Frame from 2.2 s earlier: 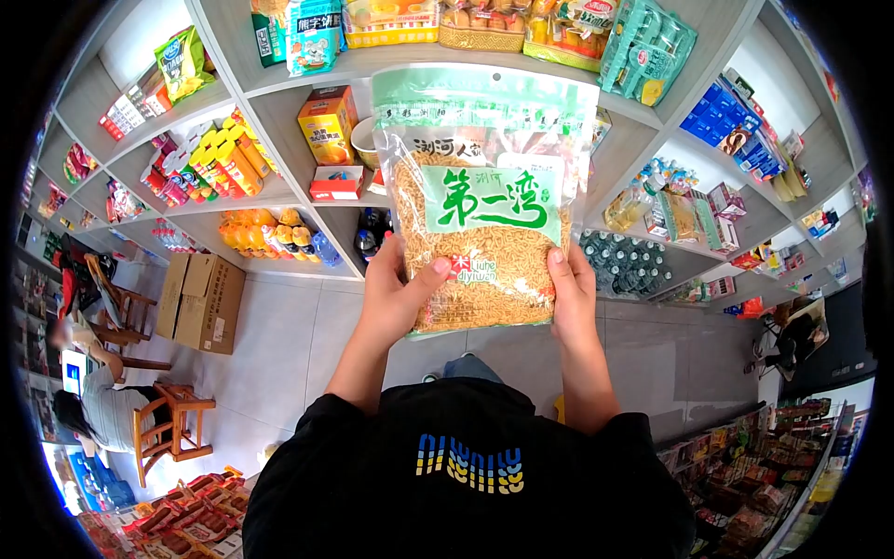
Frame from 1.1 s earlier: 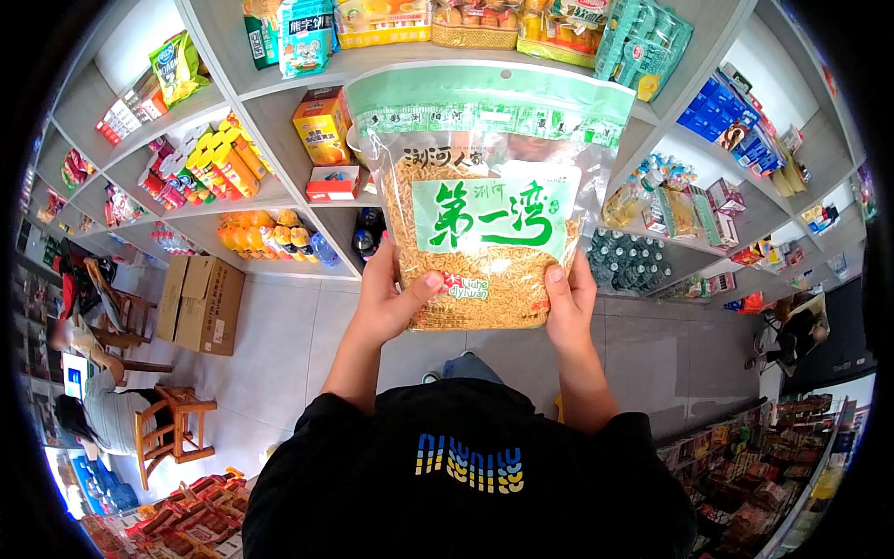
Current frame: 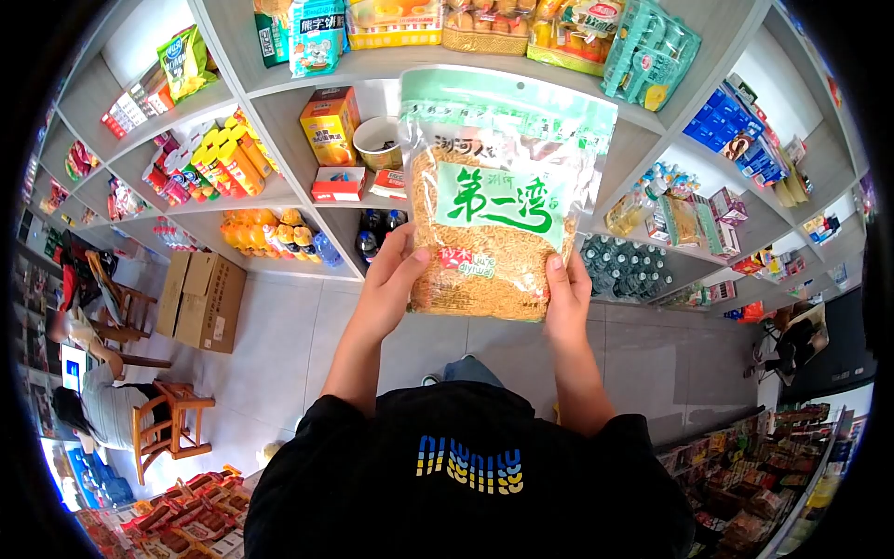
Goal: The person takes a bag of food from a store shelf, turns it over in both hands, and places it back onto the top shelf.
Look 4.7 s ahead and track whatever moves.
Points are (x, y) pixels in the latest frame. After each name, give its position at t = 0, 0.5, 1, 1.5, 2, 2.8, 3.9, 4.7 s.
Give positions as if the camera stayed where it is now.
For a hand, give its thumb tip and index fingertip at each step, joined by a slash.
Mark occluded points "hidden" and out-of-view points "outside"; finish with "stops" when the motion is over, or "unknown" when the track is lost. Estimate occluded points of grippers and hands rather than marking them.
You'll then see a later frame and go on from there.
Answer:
green and clear bag of toasted rice: (496, 196) (498, 195) (496, 176) (474, 182) (452, 206) (446, 208) (464, 223) (490, 214)
left hand: (425, 251)/(424, 225) (424, 253)/(410, 215) (486, 299)/(458, 232) (485, 289)/(444, 224) (448, 270)/(435, 217) (431, 265)/(447, 234) (389, 268)/(423, 247) (424, 254)/(438, 244)
right hand: (551, 258)/(545, 238) (553, 254)/(542, 235) (526, 245)/(539, 219) (481, 267)/(508, 232) (458, 301)/(488, 233) (466, 322)/(476, 261) (525, 262)/(521, 237) (537, 272)/(545, 242)

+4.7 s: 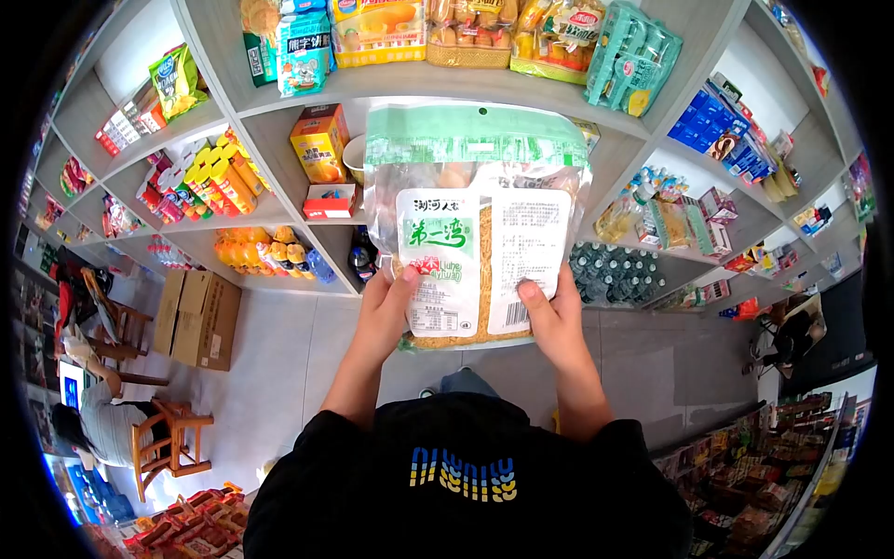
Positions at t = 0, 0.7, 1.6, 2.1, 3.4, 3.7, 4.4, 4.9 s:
green and clear bag of toasted rice: (475, 228) (477, 237) (468, 243) (477, 240) (479, 232) (474, 227) (483, 215) (519, 186)
left hand: (412, 270)/(426, 260) (396, 255)/(416, 263) (392, 255)/(411, 272) (386, 258)/(407, 269) (385, 252)/(405, 258) (378, 258)/(392, 275) (388, 251)/(389, 254) (483, 310)/(469, 256)
right hand: (524, 283)/(530, 253) (528, 272)/(525, 250) (528, 266)/(517, 255) (527, 275)/(524, 258) (500, 300)/(526, 253) (497, 309)/(526, 254) (501, 296)/(526, 250) (513, 262)/(539, 240)

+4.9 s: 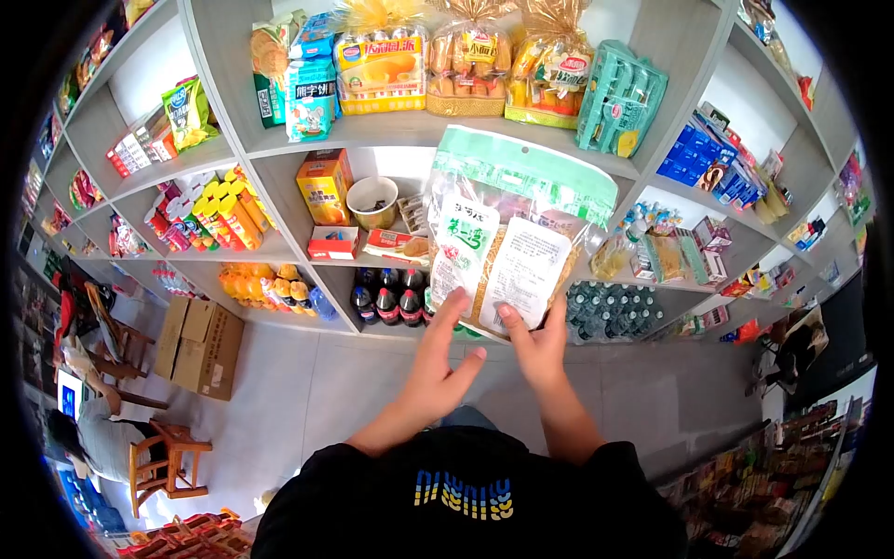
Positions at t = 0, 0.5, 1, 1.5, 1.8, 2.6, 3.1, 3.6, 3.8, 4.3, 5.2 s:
green and clear bag of toasted rice: (511, 235) (481, 250) (425, 274) (438, 274) (452, 267) (525, 256) (737, 101) hidden hidden hidden hidden
left hand: (478, 352)/(465, 302) (495, 355)/(449, 294) (464, 337)/(430, 297) (446, 344)/(437, 303) (432, 343)/(437, 296) (466, 318)/(480, 270) (638, 182)/(662, 83) unknown
right hand: (506, 307)/(531, 285) (475, 339)/(508, 301) (473, 366)/(475, 324) (532, 324)/(549, 297) (558, 314)/(573, 277) (564, 349)/(565, 301) (744, 195)/(742, 169) unknown

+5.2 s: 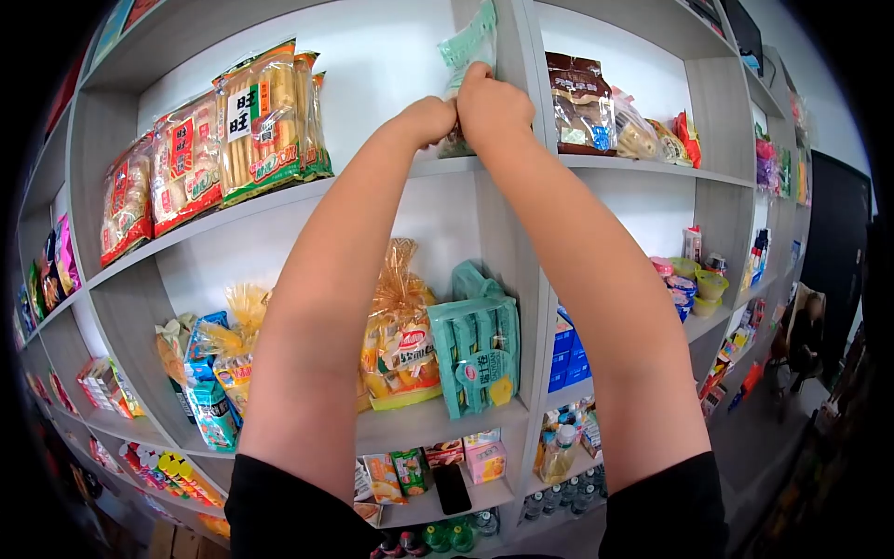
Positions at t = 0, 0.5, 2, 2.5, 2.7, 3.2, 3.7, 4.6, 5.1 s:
green and clear bag of toasted rice: (623, 415) (623, 415) (623, 415) (623, 415) (623, 415) (623, 415) (635, 413) (645, 416) (668, 462)
left hand: (458, 110)/(451, 129) (457, 129)/(456, 140) (464, 156)/(445, 156) unknown
right hand: (479, 108)/(494, 81) (469, 126)/(473, 122) (473, 190)/(487, 168) unknown

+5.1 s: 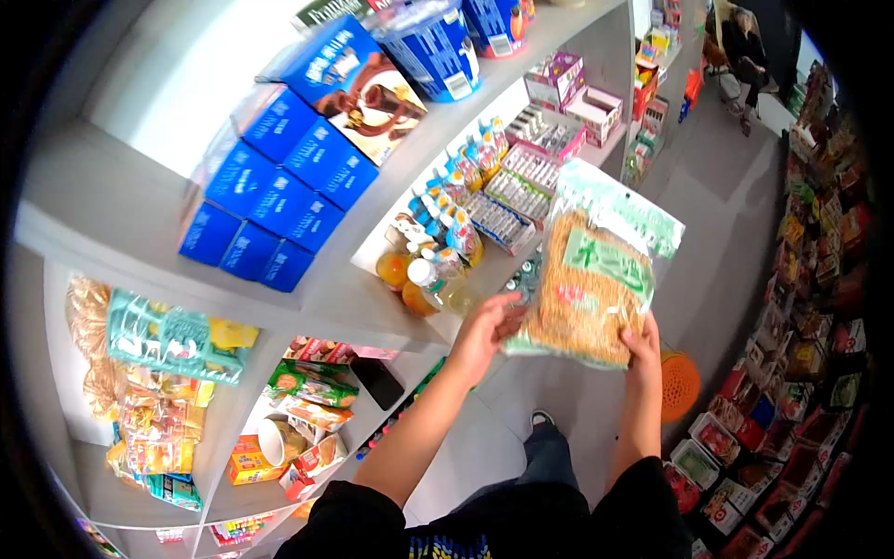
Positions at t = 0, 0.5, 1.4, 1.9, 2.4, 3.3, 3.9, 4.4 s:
green and clear bag of toasted rice: (596, 268) (433, 450) (285, 546) outside outside outside stops
left hand: (501, 308)/(516, 295) (415, 521)/(397, 473) outside outside outside outside outside outside
right hand: (628, 328)/(628, 294) (481, 516)/(477, 472) outside/(315, 548) outside outside outside outside outside

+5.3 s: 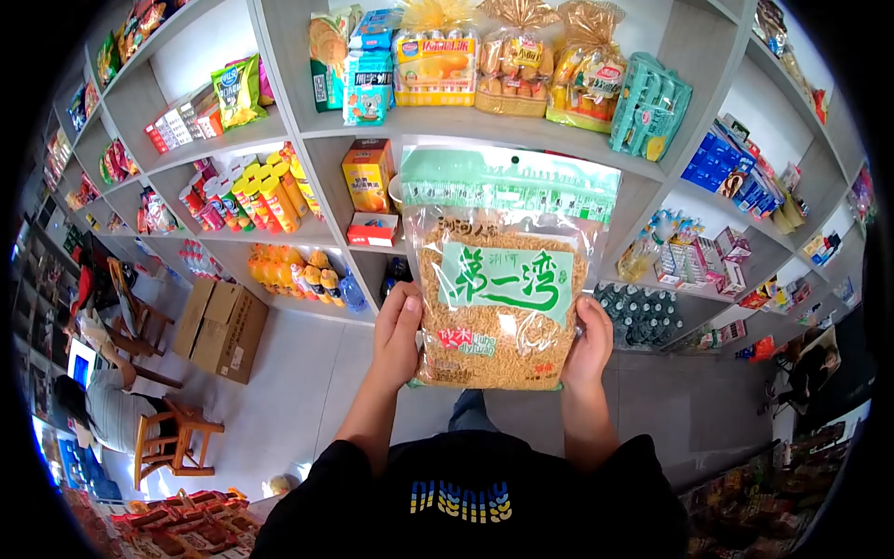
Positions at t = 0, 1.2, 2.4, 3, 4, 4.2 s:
right hand: (587, 302)/(572, 307) (579, 301)/(566, 303) (580, 305)/(565, 302) (585, 300)/(573, 302) (537, 340)/(537, 293) (535, 339)/(536, 295)

